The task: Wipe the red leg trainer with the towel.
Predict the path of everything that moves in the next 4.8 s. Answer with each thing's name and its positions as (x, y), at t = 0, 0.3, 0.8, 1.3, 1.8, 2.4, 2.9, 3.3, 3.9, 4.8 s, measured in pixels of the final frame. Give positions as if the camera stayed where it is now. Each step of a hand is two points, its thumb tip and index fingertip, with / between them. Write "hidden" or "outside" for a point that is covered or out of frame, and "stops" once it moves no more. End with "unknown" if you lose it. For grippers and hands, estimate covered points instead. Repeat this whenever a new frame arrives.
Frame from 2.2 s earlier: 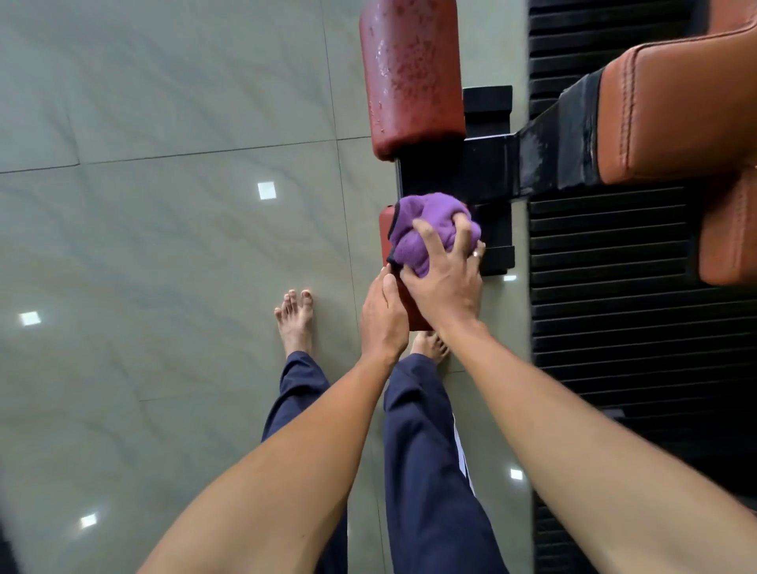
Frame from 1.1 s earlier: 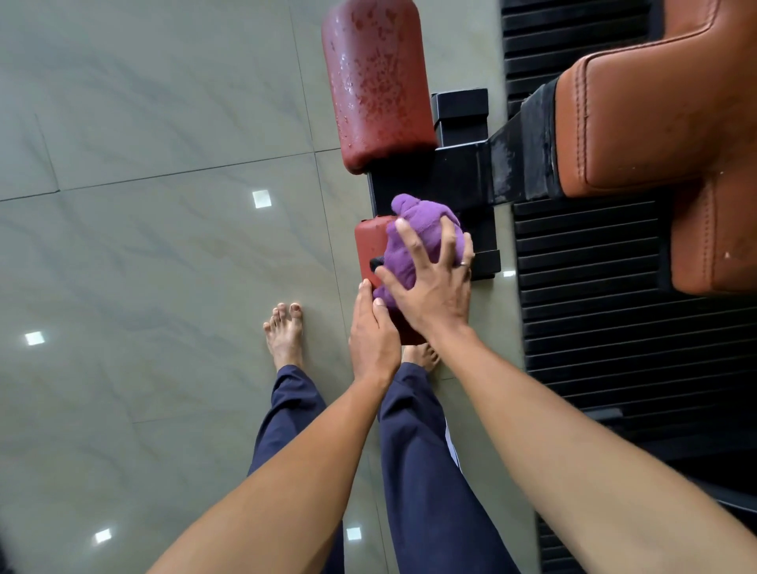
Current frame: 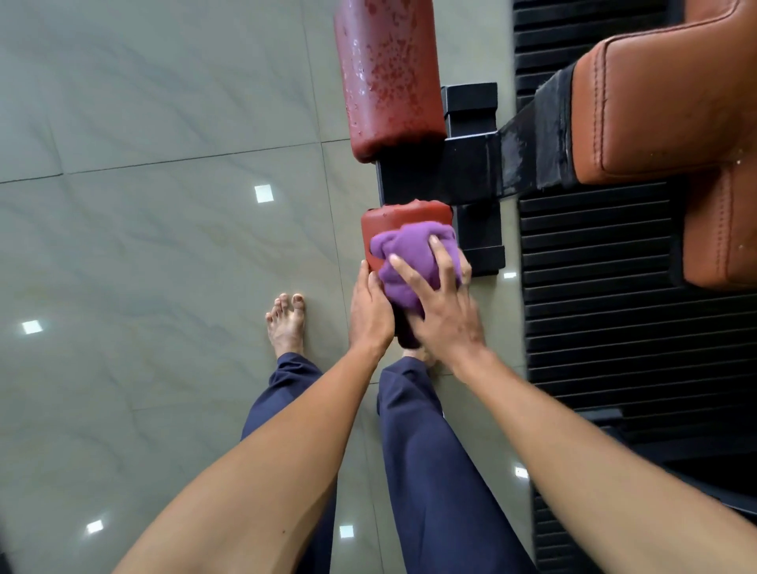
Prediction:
purple towel: (414, 260) (391, 234) (430, 254) (451, 235) (460, 304) (439, 291) (399, 264) (361, 236) (375, 249) (365, 206)
left hand: (371, 270)/(369, 257) (354, 285)/(366, 276) (365, 267)/(375, 262) (379, 251)/(362, 252) (375, 251)/(361, 250) (372, 292)/(373, 288) (368, 301)/(375, 289) (370, 303)/(376, 292) (364, 317)/(371, 302) (297, 200)/(308, 195)
right hand: (403, 301)/(398, 253) (384, 282)/(373, 252) (403, 268)/(428, 236) (424, 241)/(465, 216) (444, 308)/(472, 289) (418, 316)/(429, 275) (409, 303)/(379, 275) (355, 275)/(358, 255) (374, 294)/(368, 270) (365, 238)/(353, 193)

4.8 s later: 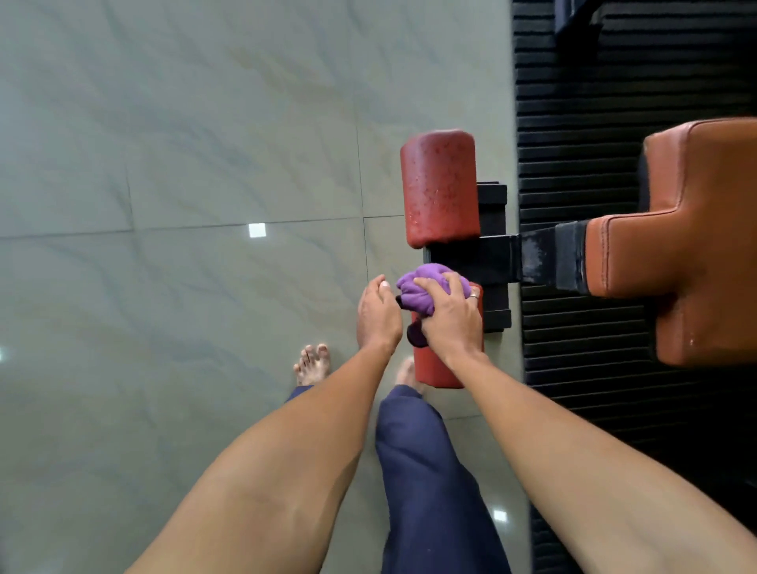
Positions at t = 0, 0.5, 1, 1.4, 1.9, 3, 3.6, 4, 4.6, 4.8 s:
purple towel: (431, 291) (458, 213) (434, 161) (431, 186) (433, 201) (435, 182) (451, 181) (431, 155) (463, 173) (455, 143)
left hand: (380, 285)/(381, 277) (410, 236)/(417, 235) (407, 225)/(412, 228) (405, 231)/(412, 230) (407, 239)/(411, 236) (412, 222)/(401, 226) (412, 216)/(399, 221) (413, 214)/(402, 215) (414, 189)/(398, 194) (415, 189)/(397, 195)
right hand: (430, 315)/(421, 280) (440, 241)/(447, 206) (421, 184)/(417, 155) (425, 213)/(411, 188) (430, 230)/(417, 209) (443, 213)/(427, 186) (439, 197)/(457, 168) (415, 180)/(409, 150) (446, 187)/(473, 162) (448, 144)/(473, 125)

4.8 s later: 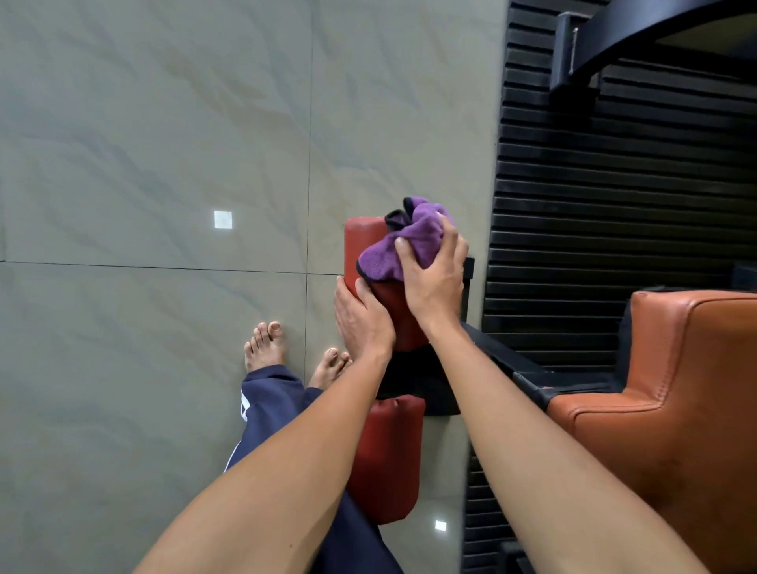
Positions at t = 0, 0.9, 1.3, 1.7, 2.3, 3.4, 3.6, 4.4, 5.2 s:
purple towel: (408, 240) (440, 269) (428, 301) (421, 264) (426, 300) (432, 248) (424, 293) (411, 309) (489, 420)
left hand: (355, 281)/(337, 279) (356, 275)/(339, 273) (344, 275)/(341, 273) (341, 270)/(350, 279) (342, 274)/(346, 278) (362, 282)/(342, 279) (345, 280)/(343, 280) (358, 300)/(358, 299) (370, 485)/(360, 369)
right hand: (398, 242)/(433, 219) (444, 258)/(447, 263) (427, 305)/(447, 297) (414, 284)/(442, 259) (424, 309)/(444, 287) (434, 243)/(448, 239) (419, 298)/(443, 277) (389, 333)/(421, 293) (458, 485)/(540, 345)

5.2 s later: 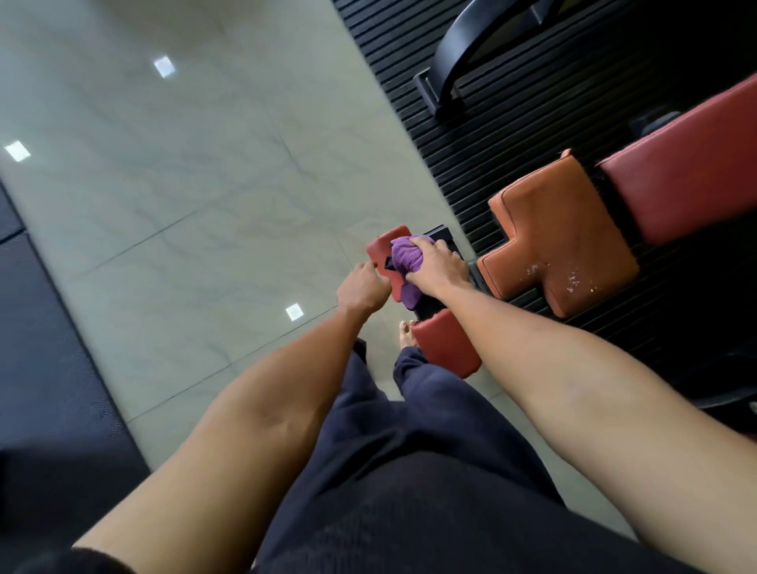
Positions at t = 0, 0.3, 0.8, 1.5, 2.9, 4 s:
purple towel: (409, 263) (405, 253) (402, 186) (557, 14) outside outside
left hand: (381, 277)/(375, 268) (365, 251)/(361, 241) (361, 164)/(365, 147) outside outside outside
right hand: (407, 278)/(414, 241) (398, 265)/(416, 227) (393, 194)/(425, 162) (548, 14)/outside outside outside

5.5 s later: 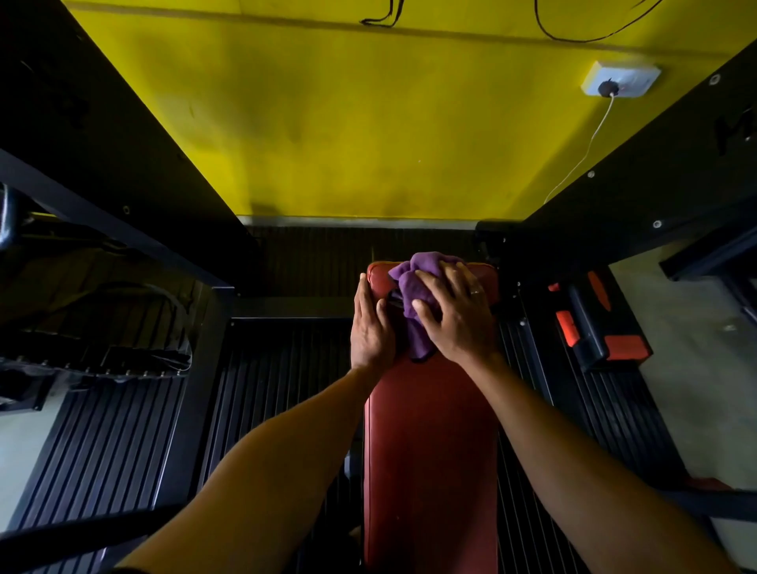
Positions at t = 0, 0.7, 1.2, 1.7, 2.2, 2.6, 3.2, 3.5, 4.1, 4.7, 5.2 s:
purple towel: (421, 296) (417, 298) (407, 286) (440, 284) (457, 313) (424, 313) (462, 333) (439, 322) (474, 287) (481, 280) (485, 339)
left hand: (381, 299)/(364, 273) (380, 302)/(364, 276) (384, 300)/(362, 277) (383, 300)/(363, 277) (383, 295)/(370, 266) (383, 294)/(373, 268) (385, 293)/(378, 263) (386, 297)/(380, 267) (412, 285)/(404, 262) (437, 286)/(439, 261) (440, 288)/(441, 261)
right hand: (418, 292)/(424, 268) (407, 307)/(416, 282) (393, 290)/(400, 265) (427, 282)/(437, 259) (448, 312)/(469, 292) (423, 312)/(436, 284) (452, 334)/(475, 311) (415, 334)/(432, 304) (452, 292)/(486, 274) (465, 281)/(500, 263) (459, 324)/(497, 317)

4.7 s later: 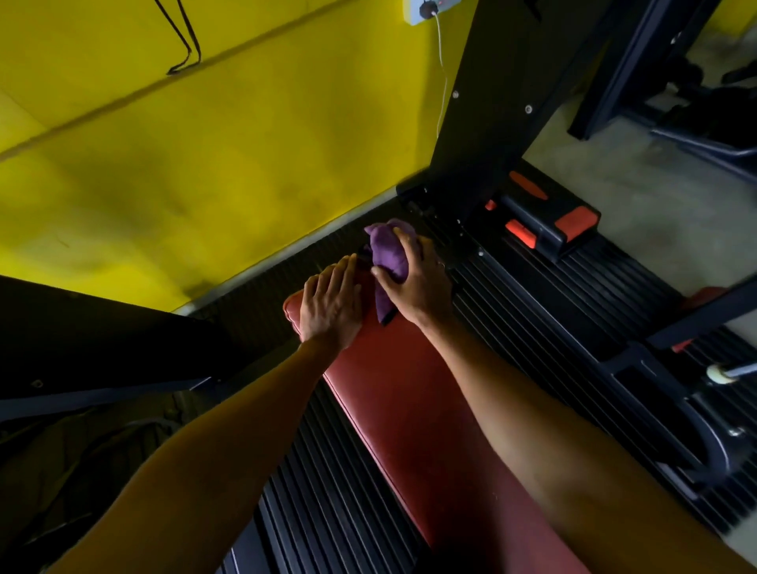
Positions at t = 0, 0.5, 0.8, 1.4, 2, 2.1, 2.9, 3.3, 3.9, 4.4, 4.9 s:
purple towel: (390, 257) (425, 307) (421, 340) (458, 366) (474, 395) (459, 386) (392, 398) (382, 395) (380, 399) (382, 412) (482, 416)
left hand: (356, 285)/(347, 261) (360, 286)/(349, 259) (360, 291)/(352, 261) (371, 312)/(385, 279) (400, 327)/(417, 289) (398, 327)/(416, 291) (393, 330)/(412, 294) (393, 329)/(411, 295) (391, 331)/(407, 301) (391, 338)/(406, 307) (396, 354)/(411, 323)
right hand: (376, 267)/(399, 232) (394, 308)/(425, 280) (406, 351)/(427, 321) (439, 365)/(479, 347) (455, 386)/(504, 385) (427, 365)/(474, 359) (376, 413)/(412, 388) (350, 412)/(386, 384) (336, 420)/(375, 381) (349, 448)/(366, 398) (439, 410)/(488, 388)

